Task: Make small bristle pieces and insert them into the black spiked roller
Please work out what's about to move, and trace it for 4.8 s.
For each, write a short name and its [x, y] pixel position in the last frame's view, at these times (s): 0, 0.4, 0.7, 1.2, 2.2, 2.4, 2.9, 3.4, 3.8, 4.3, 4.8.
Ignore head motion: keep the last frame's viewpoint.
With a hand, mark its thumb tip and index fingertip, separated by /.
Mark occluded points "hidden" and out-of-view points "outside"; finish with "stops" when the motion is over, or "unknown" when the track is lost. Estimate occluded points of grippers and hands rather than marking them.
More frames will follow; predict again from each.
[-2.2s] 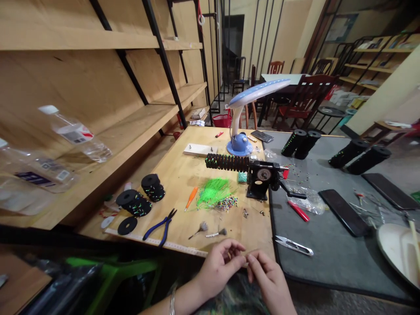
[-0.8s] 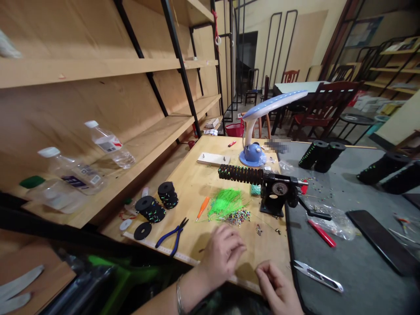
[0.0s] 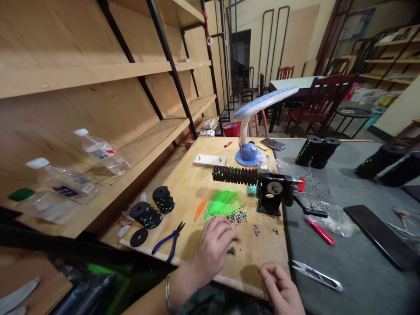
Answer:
small orange piece with thin wire bristles: hidden [237, 262] [241, 276] [246, 282] [241, 275] [243, 279] [244, 280] [237, 283] [237, 279] [231, 260] [228, 268]
left hand: [229, 238]/[239, 239] [248, 270]/[241, 269] [252, 281]/[244, 281] [255, 288]/[246, 288] [244, 279]/[241, 283] [244, 281]/[242, 287] [247, 284]/[243, 290] [246, 289]/[244, 292] [244, 279]/[244, 279] [235, 257]/[236, 260] [243, 276]/[240, 279]
right hand: [261, 269]/[259, 279] [261, 273]/[258, 280] [256, 277]/[254, 286] [251, 279]/[251, 288] [248, 280]/[250, 295] [251, 277]/[251, 289] [253, 275]/[253, 285] [254, 277]/[255, 289] [249, 283]/[250, 293] [249, 294]/[256, 304] [257, 283]/[258, 297]

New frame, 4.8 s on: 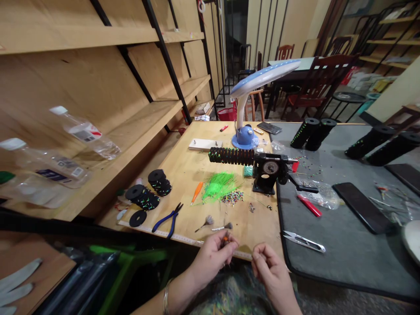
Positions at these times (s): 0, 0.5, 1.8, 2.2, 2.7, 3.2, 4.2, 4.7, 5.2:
small orange piece with thin wire bristles: [226, 239] [229, 250] [203, 210] stops
gray bristle tuft with white stem: [226, 227] [226, 227] [229, 226] [230, 232] [234, 246] [237, 247] [231, 248] [232, 249] [234, 252]
left hand: [240, 245]/[237, 247] [243, 250]/[242, 259] [223, 232]/[230, 224] [227, 236]/[232, 232] [241, 248]/[240, 249] [245, 251]/[237, 255] [241, 249]/[236, 255] [241, 251]/[236, 254] [244, 254]/[238, 259]
right hand: [253, 250]/[253, 261] [243, 258]/[241, 240] [251, 242]/[249, 247] [251, 241]/[247, 246] [249, 245]/[244, 252] [244, 246]/[241, 253] [246, 255]/[245, 263] [245, 254]/[244, 262] [243, 252]/[240, 254]

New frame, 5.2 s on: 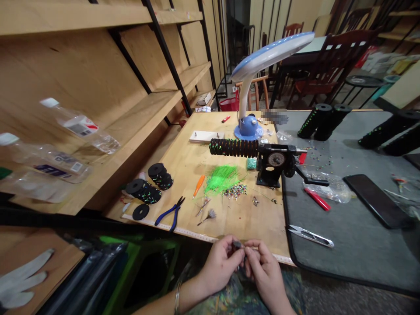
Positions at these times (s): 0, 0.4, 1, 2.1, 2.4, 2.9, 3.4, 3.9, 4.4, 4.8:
gray bristle tuft with white stem: [237, 246] [239, 247] [236, 243] [239, 245] [234, 242] [228, 226] [233, 232] [244, 234] [247, 210] [256, 204]
left hand: [248, 248]/[241, 253] [248, 252]/[244, 254] [244, 244]/[241, 251] [246, 252]/[244, 254] [243, 244]/[243, 250] [234, 227]/[237, 229] [244, 240]/[243, 237] [254, 238]/[254, 244] [255, 214]/[255, 217] [254, 207]/[256, 209]
right hand: [247, 246]/[243, 248] [246, 246]/[246, 253] [246, 247]/[244, 252] [250, 242]/[247, 250] [246, 246]/[243, 250] [245, 251]/[250, 262] [254, 246]/[253, 256] [261, 243]/[256, 225] [267, 230]/[263, 236] [274, 229]/[268, 235]

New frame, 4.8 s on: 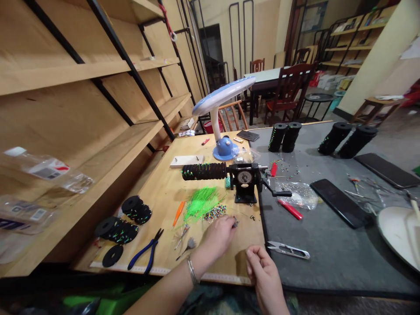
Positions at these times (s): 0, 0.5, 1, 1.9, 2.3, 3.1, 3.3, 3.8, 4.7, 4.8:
gray bristle tuft with white stem: [235, 224] [237, 235] [231, 238] [216, 245] stops
left hand: [233, 227]/[236, 230] [236, 237]/[239, 240] [244, 237]/[246, 240] [229, 248]/[225, 249] stops
right hand: [248, 249]/[247, 256] [250, 251]/[248, 258] [251, 251]/[249, 259] [223, 259]/[228, 271] [223, 256]/[227, 270] [222, 258]/[227, 269] [223, 256]/[228, 269] stops

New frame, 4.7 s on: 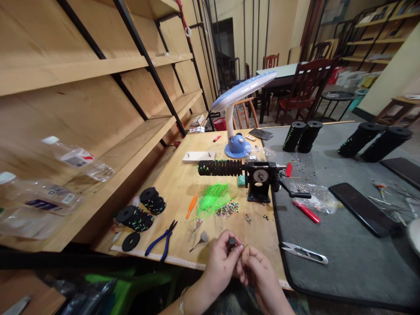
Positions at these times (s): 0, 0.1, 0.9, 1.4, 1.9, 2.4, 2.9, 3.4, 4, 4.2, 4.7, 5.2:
gray bristle tuft with white stem: [232, 242] [232, 242] [237, 250] [231, 243] [223, 241] [221, 242] [216, 240] [196, 262] [182, 274] [191, 263] [206, 262] [221, 261]
left hand: [243, 245]/[240, 246] [243, 245]/[240, 246] [236, 251]/[245, 253] [240, 250]/[241, 248] [235, 241]/[232, 248] [233, 241]/[231, 249] [229, 238]/[227, 247] [206, 266]/[201, 273] [193, 280]/[188, 291] [207, 266]/[201, 282] [216, 259]/[215, 271] [228, 261]/[226, 270]
right hand: [240, 252]/[244, 265] [240, 252]/[244, 265] [246, 247]/[246, 258] [244, 250]/[245, 260] [240, 255]/[241, 264] [242, 255]/[238, 243] [231, 256]/[230, 267] [228, 244]/[225, 247] [236, 223]/[224, 216] [240, 243]/[229, 228] [217, 281]/[222, 293] [233, 266]/[236, 279]

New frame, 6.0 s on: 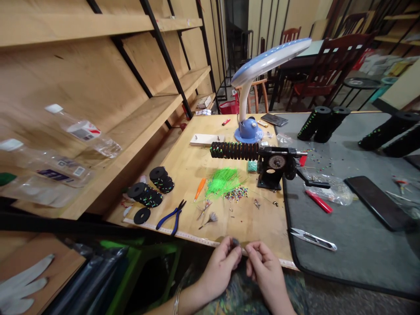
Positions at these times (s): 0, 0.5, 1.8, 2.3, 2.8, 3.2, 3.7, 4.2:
gray bristle tuft with white stem: [235, 243] [232, 241] [236, 246] [239, 248] [242, 250] [240, 249] [234, 250] [228, 232]
left hand: [244, 245]/[238, 253] [239, 244]/[237, 249] [239, 247]/[238, 254] [243, 250]/[239, 257] [244, 252]/[241, 259] [242, 252]/[240, 257] [245, 250]/[244, 254] [234, 234]/[235, 234]
right hand: [246, 245]/[246, 254] [241, 250]/[244, 264] [242, 246]/[240, 251] [245, 241]/[245, 251] [249, 240]/[247, 250] [250, 240]/[249, 249] [247, 242]/[247, 250] [236, 251]/[238, 259]

